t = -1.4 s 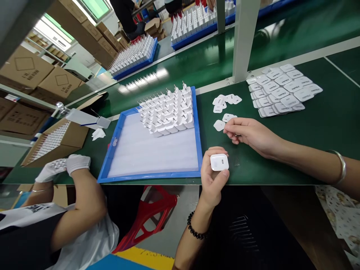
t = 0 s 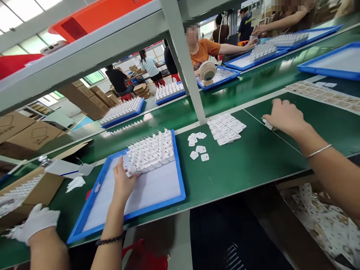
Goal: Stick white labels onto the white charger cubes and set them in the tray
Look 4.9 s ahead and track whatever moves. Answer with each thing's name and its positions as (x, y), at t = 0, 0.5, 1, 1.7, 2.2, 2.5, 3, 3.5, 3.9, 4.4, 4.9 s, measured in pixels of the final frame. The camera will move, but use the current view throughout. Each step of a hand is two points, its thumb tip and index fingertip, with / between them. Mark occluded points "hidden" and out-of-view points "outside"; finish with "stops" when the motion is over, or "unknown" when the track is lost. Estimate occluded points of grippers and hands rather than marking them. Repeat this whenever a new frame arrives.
white charger cube: (269, 124) (217, 167) (202, 180) (198, 177) (199, 177) (199, 177) (200, 177) (201, 176) (202, 177) (202, 176) (196, 180)
small white label: (205, 157) (205, 157) (202, 152) (198, 173) (199, 173) (198, 173) (199, 173) (201, 174) (202, 175) (203, 175) (197, 180)
left hand: (138, 173)/(122, 156) (215, 184)/(204, 164) (210, 184)/(200, 177) (203, 184)/(195, 169) (206, 183)/(196, 168) (206, 183)/(196, 168) (207, 183)/(197, 167) (208, 183)/(199, 167) (209, 183)/(201, 167) (209, 183)/(200, 167) (202, 187)/(198, 172)
right hand: (256, 120)/(266, 113) (216, 172)/(214, 157) (204, 159)/(206, 159) (197, 173)/(203, 172) (198, 174)/(204, 173) (197, 175)/(204, 172) (198, 175)/(203, 170) (199, 176)/(207, 170) (200, 176)/(208, 171) (197, 176)/(207, 172) (195, 164)/(206, 169)

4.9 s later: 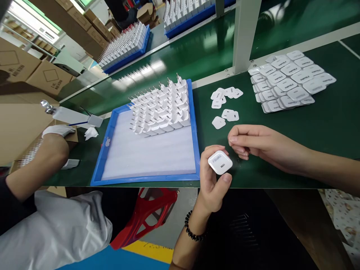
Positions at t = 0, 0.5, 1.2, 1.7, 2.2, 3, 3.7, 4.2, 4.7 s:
white charger cube: (220, 163) (219, 172) (226, 170) (229, 178) (182, 154) (130, 121) hidden hidden hidden
small white label: (220, 162) (219, 171) (226, 169) (231, 178) (187, 150) hidden hidden hidden hidden
clear sheet of white labels: (286, 81) (286, 81) (286, 81) (286, 81) (286, 81) (286, 81) (286, 81) (283, 72) (251, 140)
left hand: (229, 175)/(224, 150) (227, 178)/(228, 166) (223, 174)/(236, 163) (238, 171)/(233, 176) (185, 164)/(180, 145) (129, 127)/(131, 109) (116, 117)/(108, 97) (197, 121)/(199, 107) (241, 120)/(246, 107)
right hand: (224, 140)/(239, 149) (220, 149)/(233, 156) (220, 145)/(234, 151) (230, 123)/(241, 125) (237, 110)/(247, 112) (281, 61)/(287, 66) (284, 72)/(296, 67) (279, 72)/(299, 66) (239, 136)/(237, 133)

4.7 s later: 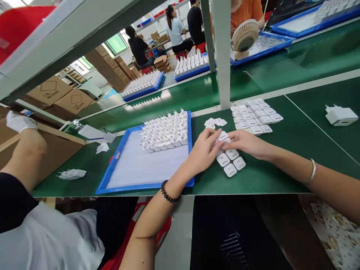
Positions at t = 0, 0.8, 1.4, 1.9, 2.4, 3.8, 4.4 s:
clear sheet of white labels: (228, 154) (225, 154) (227, 150) (242, 137) (229, 141) (231, 146) (225, 144)
left hand: (222, 141)/(226, 133) (219, 137)/(214, 147) (215, 131)/(213, 139) (203, 131)/(204, 137) (213, 125)/(208, 120) (224, 133)/(227, 141) (222, 126)/(212, 133)
right hand: (219, 150)/(220, 150) (217, 157)/(216, 154) (218, 152)/(214, 149) (228, 132)/(229, 132) (219, 150)/(221, 146) (218, 148)/(221, 146) (220, 149)/(211, 148)

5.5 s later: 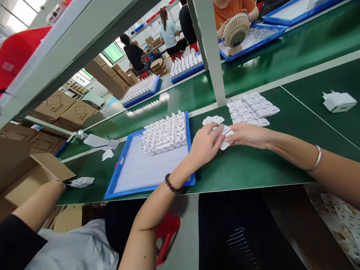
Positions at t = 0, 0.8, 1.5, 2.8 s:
clear sheet of white labels: (226, 137) (221, 138) (219, 136) (225, 124)
left hand: (223, 135)/(226, 130) (216, 124)/(216, 134) (222, 120)/(216, 133) (222, 122)/(220, 121)
right hand: (221, 144)/(221, 140) (219, 141)/(216, 141) (220, 143)/(216, 145) (221, 122)/(222, 122)

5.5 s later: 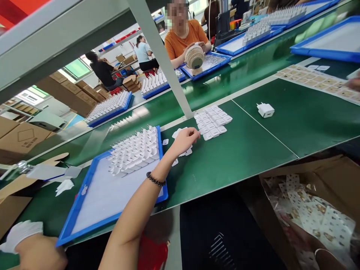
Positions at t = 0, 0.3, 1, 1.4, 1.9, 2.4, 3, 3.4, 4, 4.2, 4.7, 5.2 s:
clear sheet of white labels: (212, 122) (212, 122) (214, 122) (202, 109) (184, 147) (184, 154) (184, 158) (183, 153) (186, 151) (187, 158) stops
left hand: (201, 132)/(199, 140) (226, 124)/(222, 119) (225, 120)/(217, 123) (194, 107)/(196, 116) (184, 143)/(183, 131) (183, 140)/(188, 154) (188, 143)/(187, 157) (161, 128)/(162, 143) (181, 141)/(187, 138) (184, 144)/(187, 135) (187, 145)/(192, 154) (184, 139)/(184, 152)

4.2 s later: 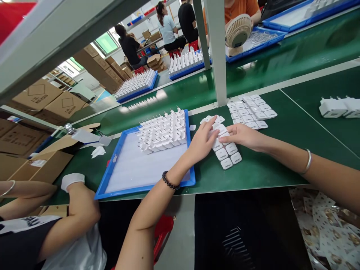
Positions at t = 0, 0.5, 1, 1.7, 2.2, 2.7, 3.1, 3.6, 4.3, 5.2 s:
clear sheet of white labels: (225, 146) (230, 148) (226, 147) (245, 142) (222, 127) (225, 121) (222, 122) (228, 120) (227, 119) (244, 98)
left hand: (218, 130)/(221, 121) (226, 131)/(227, 142) (220, 124)/(216, 138) (199, 117)/(200, 128) (224, 130)/(219, 128) (231, 130)/(222, 135) (234, 133)/(228, 141) (225, 139)/(220, 130) (225, 126)/(221, 127) (225, 135)/(228, 137)
right hand: (217, 145)/(218, 142) (218, 144)/(224, 144) (218, 147)/(223, 148) (235, 143)/(241, 141) (229, 110)/(221, 116) (221, 118)/(222, 127) (216, 127)/(220, 135) (226, 117)/(222, 118) (225, 117)/(220, 120) (244, 96)/(243, 99)

